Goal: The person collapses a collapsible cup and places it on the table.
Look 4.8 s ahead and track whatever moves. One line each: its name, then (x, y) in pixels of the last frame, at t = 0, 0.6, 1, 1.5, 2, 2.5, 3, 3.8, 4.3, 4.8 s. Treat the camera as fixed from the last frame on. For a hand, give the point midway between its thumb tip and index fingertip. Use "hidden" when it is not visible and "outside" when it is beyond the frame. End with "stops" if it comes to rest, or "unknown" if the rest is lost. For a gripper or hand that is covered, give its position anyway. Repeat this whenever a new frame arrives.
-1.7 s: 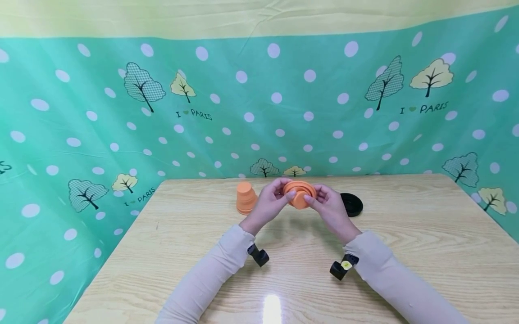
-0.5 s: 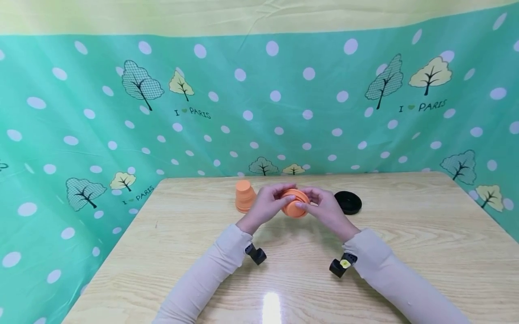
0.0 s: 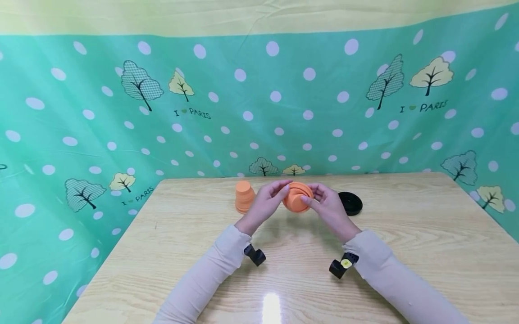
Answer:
left hand: (289, 184) (291, 186) (290, 187) (291, 192) (290, 187) (290, 185) (287, 187) (289, 191) stops

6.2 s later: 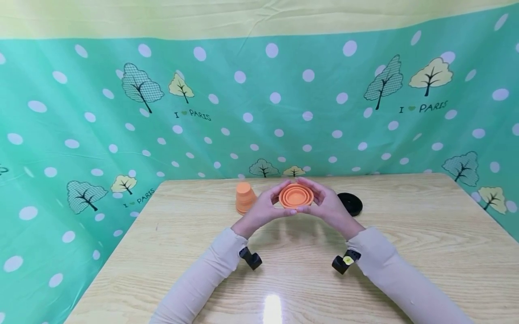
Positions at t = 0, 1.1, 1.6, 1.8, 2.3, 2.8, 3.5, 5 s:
orange collapsible cup: (296, 196) (298, 195) (303, 201) stops
orange collapsible cup: (246, 198) (246, 198) (246, 198) (246, 198) (246, 198) (246, 198) (246, 198) (258, 198)
left hand: (292, 195) (298, 194) (304, 200) (305, 202) (304, 202) (296, 198) (255, 181) (256, 189)
right hand: (295, 193) (306, 189) (309, 186) (308, 187) (307, 187) (308, 188) (297, 197) (284, 205)

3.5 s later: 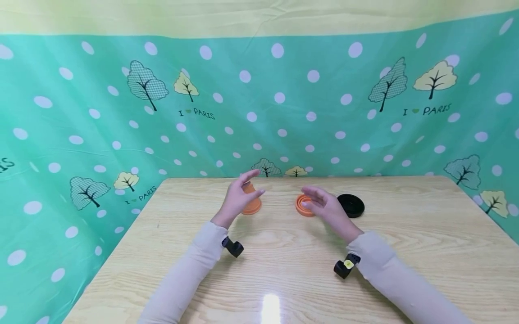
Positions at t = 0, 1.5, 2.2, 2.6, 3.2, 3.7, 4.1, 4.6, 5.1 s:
orange collapsible cup: (251, 200) (261, 198) (285, 205) (296, 213) (303, 209) (300, 214) (298, 217) (300, 213) (300, 209)
left hand: (258, 181) (259, 189) (282, 199) (294, 208) (296, 208) (288, 194) (294, 201) stops
right hand: (300, 196) (287, 204) (297, 202) (304, 204) (310, 201) (306, 203) (303, 205) (302, 200) (301, 196)

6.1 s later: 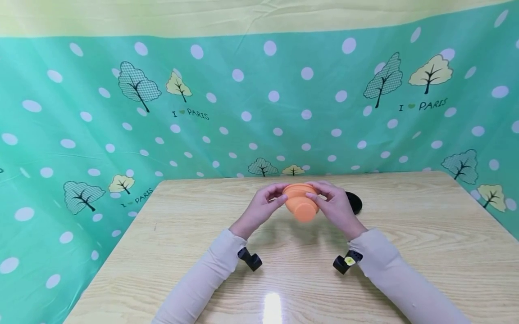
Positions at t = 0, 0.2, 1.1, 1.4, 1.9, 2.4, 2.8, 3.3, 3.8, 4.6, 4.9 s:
orange collapsible cup: (302, 202) (302, 204) (294, 214) (294, 211) (297, 206) (293, 207) (292, 211) (295, 214) (299, 204) (295, 210) (294, 211)
right hand: (303, 189) (303, 190) (292, 206) (294, 204) (298, 198) (296, 199) (294, 203) (293, 207) (301, 196) (296, 200) (292, 205)

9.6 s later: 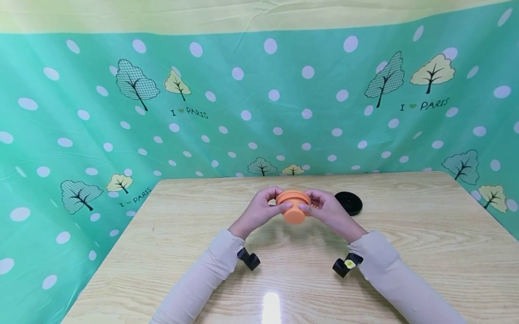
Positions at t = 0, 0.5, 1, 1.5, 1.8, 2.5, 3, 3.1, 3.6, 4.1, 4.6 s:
orange collapsible cup: (294, 206) (294, 205) (300, 198) (297, 198) (294, 200) (297, 204) (296, 201) (296, 200) (294, 207) (296, 207) (297, 199)
left hand: (287, 204) (288, 201) (289, 194) (288, 193) (286, 194) (292, 194) (290, 193) (290, 193) (293, 196) (290, 192) (289, 192)
right hand: (296, 204) (296, 203) (303, 193) (301, 195) (297, 199) (296, 204) (297, 199) (296, 198) (292, 205) (294, 204) (298, 197)

